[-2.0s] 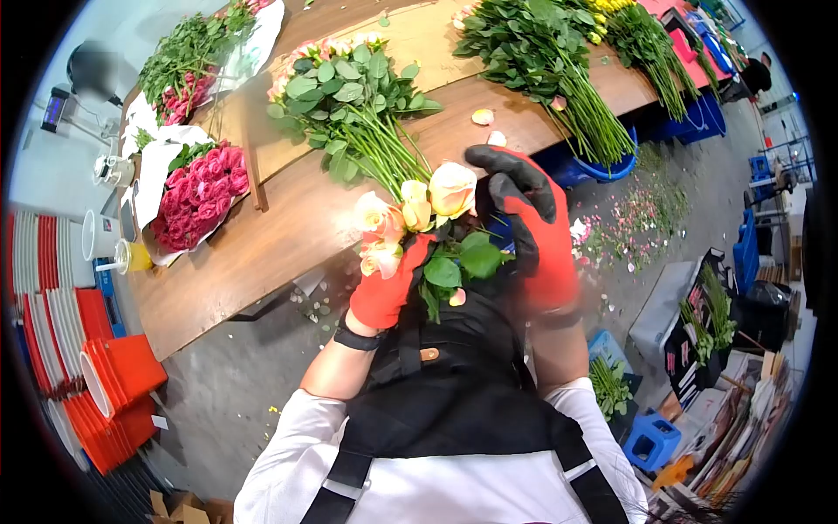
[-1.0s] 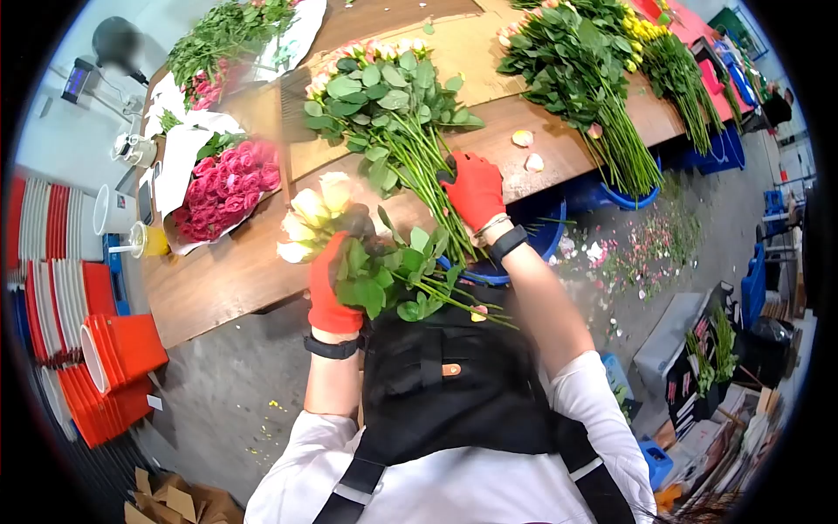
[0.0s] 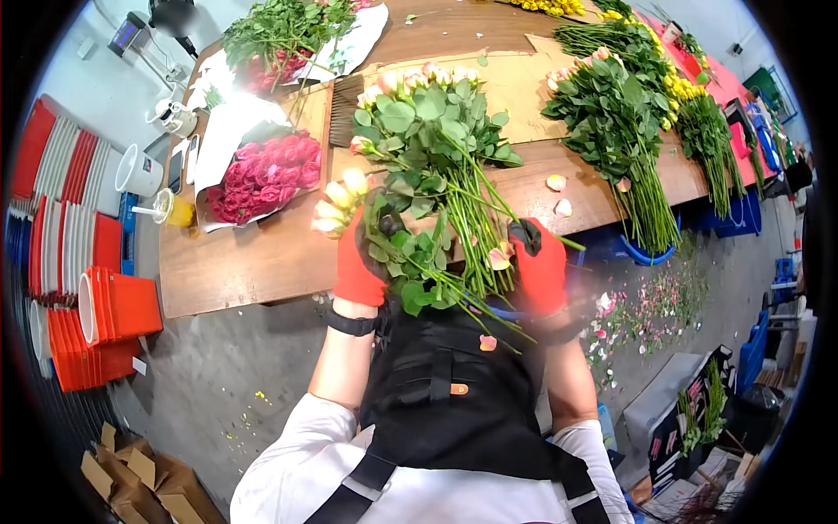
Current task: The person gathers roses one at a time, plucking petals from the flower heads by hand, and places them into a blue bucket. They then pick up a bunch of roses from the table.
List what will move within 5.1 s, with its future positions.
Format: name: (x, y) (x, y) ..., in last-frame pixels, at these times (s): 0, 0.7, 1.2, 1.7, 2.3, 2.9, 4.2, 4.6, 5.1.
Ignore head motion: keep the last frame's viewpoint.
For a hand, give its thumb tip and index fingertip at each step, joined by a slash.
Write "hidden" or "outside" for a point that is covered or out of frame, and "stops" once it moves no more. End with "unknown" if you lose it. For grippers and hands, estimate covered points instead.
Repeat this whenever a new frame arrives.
bunch of peach roses: (403, 252) (418, 237) (452, 263) (455, 261) (455, 266) (456, 270) (383, 221) (569, 129) (565, 138)
left hand: (370, 212)/(385, 191) (427, 253)/(430, 226) (479, 298)/(484, 266) (469, 301)/(476, 276) (477, 300)/(452, 261) (476, 313)/(470, 274) (341, 190)/(344, 157) (374, 215)/(399, 197) (388, 247)/(405, 236)
right hand: (513, 241)/(520, 226) (512, 309)/(521, 283) (509, 281)/(528, 255) (543, 282)/(551, 248) (512, 281)/(532, 271) (516, 284)/(542, 256) (521, 343)/(529, 309) (606, 223)/(615, 209) (591, 222)/(596, 202)

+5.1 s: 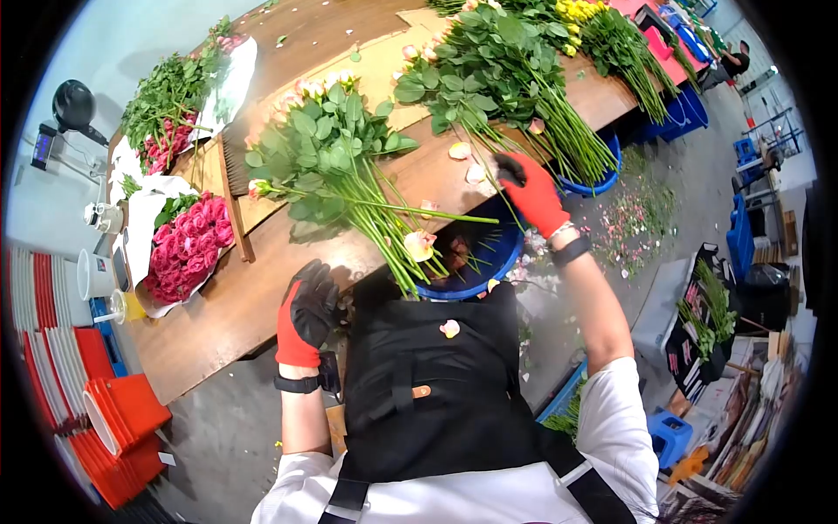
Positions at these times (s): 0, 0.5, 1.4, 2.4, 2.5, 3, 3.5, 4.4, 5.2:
bunch of peach roses: (330, 199) (330, 199) (261, 276) (354, 339) (350, 337) (355, 362) (336, 371) (321, 354) (269, 341)
left hand: (299, 281)/(313, 263) (326, 281)/(338, 266) (274, 256)/(271, 237) (393, 312)/(390, 284) (388, 306)/(380, 279) (402, 304)/(385, 289) (388, 292)/(362, 288) (388, 293)/(369, 276) (292, 278)/(297, 267)
right hand: (499, 181)/(499, 158) (446, 184)/(451, 159) (466, 304)/(462, 286) (446, 270)/(431, 265) (445, 287)/(434, 264) (416, 299)/(428, 278) (413, 316)/(422, 303) (400, 312)/(399, 298) (374, 223)/(384, 200)

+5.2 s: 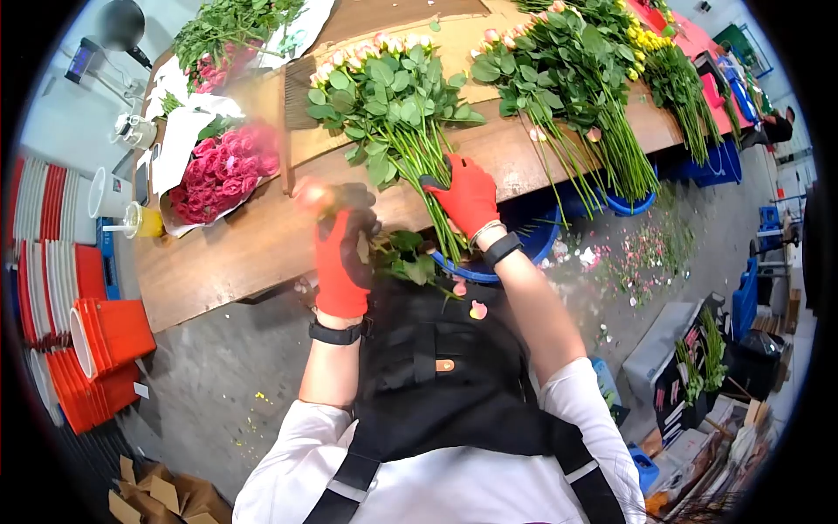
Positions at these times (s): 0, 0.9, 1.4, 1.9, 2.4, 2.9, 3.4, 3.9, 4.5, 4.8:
bunch of peach roses: (373, 242) (355, 230) (353, 229) (369, 216) (429, 251) (428, 258) (408, 262) (374, 250) (344, 204) (388, 222)
left hand: (358, 209)/(364, 200) (326, 180)/(350, 171) (339, 192)/(348, 173) (363, 212)/(362, 191) (442, 256)/(427, 231) (429, 251)/(429, 228) (401, 259)/(396, 230) (355, 211)/(373, 197) (317, 185)/(332, 160) (390, 234)/(394, 208)
right hand: (437, 181)/(451, 162) (487, 211)/(489, 194) (488, 262)/(489, 242) (494, 284)/(496, 257) (454, 254)/(480, 220) (476, 244)/(483, 199) (497, 205)/(499, 185) (480, 176)/(491, 162) (477, 274)/(478, 258) (483, 255)/(490, 219)

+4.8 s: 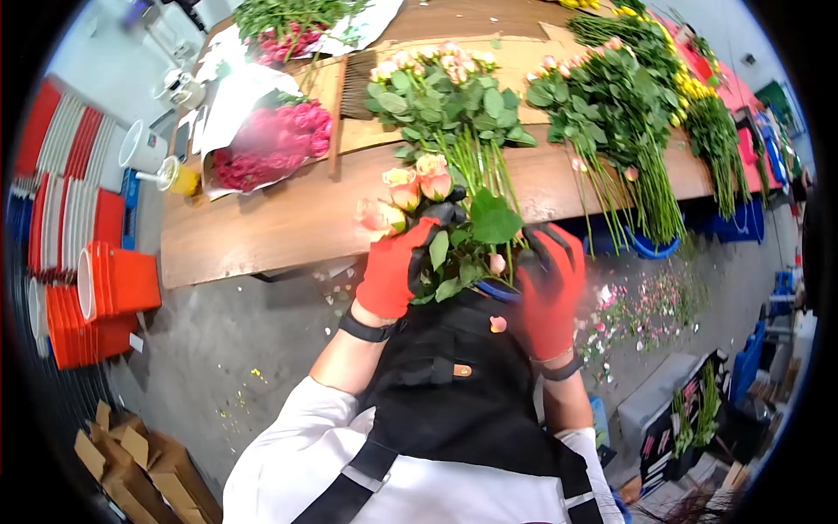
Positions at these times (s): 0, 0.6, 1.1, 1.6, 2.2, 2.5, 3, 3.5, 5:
bunch of peach roses: (439, 220) (463, 242) (471, 248) (458, 242) (467, 244) (468, 244) (450, 236) (420, 237) (455, 248)
left hand: (439, 231)/(446, 207) (464, 257)/(462, 230) (469, 258)/(470, 244) (459, 257)/(451, 225) (477, 260)/(444, 220) (480, 261)/(441, 221) (450, 245)/(446, 226) (406, 220)/(412, 204) (457, 262)/(463, 227)
right hand: (522, 266)/(536, 233) (504, 244)/(525, 227) (503, 230)/(521, 206) (570, 230)/(550, 215) (500, 241)/(530, 215) (499, 240)/(522, 224) (488, 284)/(509, 266) (508, 190)/(517, 177) (498, 246)/(516, 224)

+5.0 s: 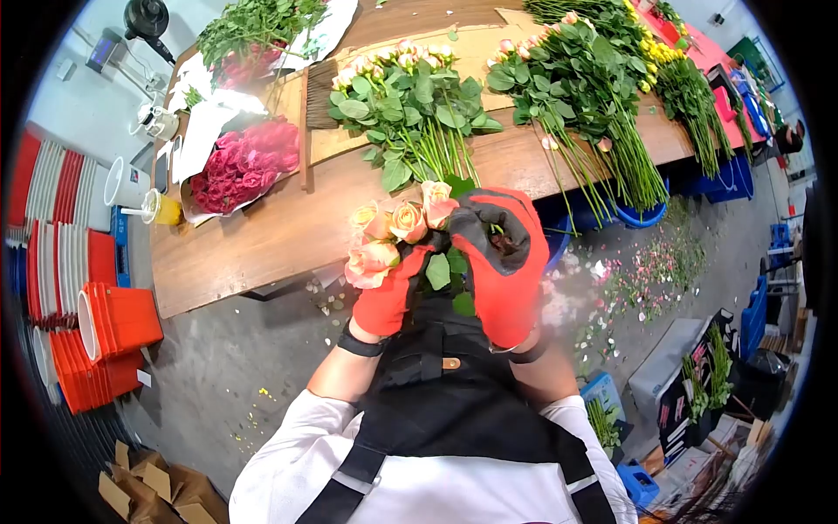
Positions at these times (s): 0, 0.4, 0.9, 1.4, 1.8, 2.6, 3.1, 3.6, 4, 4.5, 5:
bunch of peach roses: (412, 238) (409, 235) (415, 238) (415, 242) (417, 236) (323, 211) (535, 86) (546, 110) stops
long-stemmed peach rose: hidden hidden hidden hidden hidden hidden hidden (464, 114) (461, 113) (412, 143) (405, 201)
left hand: (425, 254)/(427, 218) (416, 250)/(411, 213) (437, 251)/(411, 219) (435, 256)/(408, 214) (416, 242)/(412, 207) (302, 212)/(282, 182) (340, 193)/(368, 177) (363, 217)/(380, 202) (376, 221)/(389, 209) (358, 170)/(370, 148) (403, 214)/(393, 188)
right hand: (454, 231)/(468, 207) (482, 222)/(485, 194) (453, 241)/(478, 223) (458, 229)/(476, 198) (485, 225)/(495, 205) (468, 298)/(464, 254) (573, 186)/(585, 166) (491, 198)/(498, 175) (481, 181)/(490, 164) (496, 267)/(495, 244) (495, 258)/(504, 228)

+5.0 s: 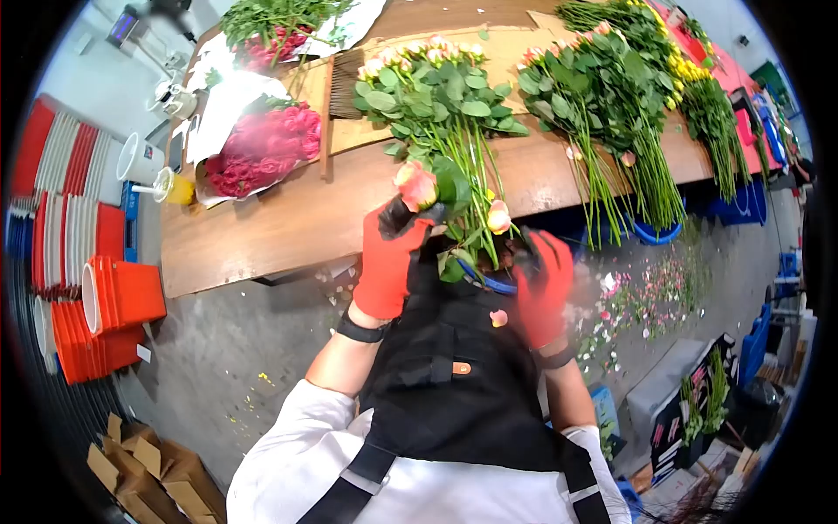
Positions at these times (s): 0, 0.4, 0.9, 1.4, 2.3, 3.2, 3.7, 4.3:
long-stemmed peach rose: (432, 203) (491, 247) (497, 248) (503, 251) (509, 246) (510, 249) (407, 249) (415, 242)
left hand: (428, 216)/(419, 188) (475, 267)/(480, 235) (486, 259)/(487, 238) (496, 270)/(491, 247) (496, 267)/(494, 249) (481, 260)/(492, 242) (394, 207)/(408, 201) (398, 198)/(417, 194)
right hand: (516, 267)/(528, 238) (494, 259)/(515, 236) (544, 238)/(554, 215) (513, 261)/(530, 241) (521, 257)/(536, 242) (536, 240)/(533, 234) (481, 198)/(494, 176) (479, 191)/(494, 180)

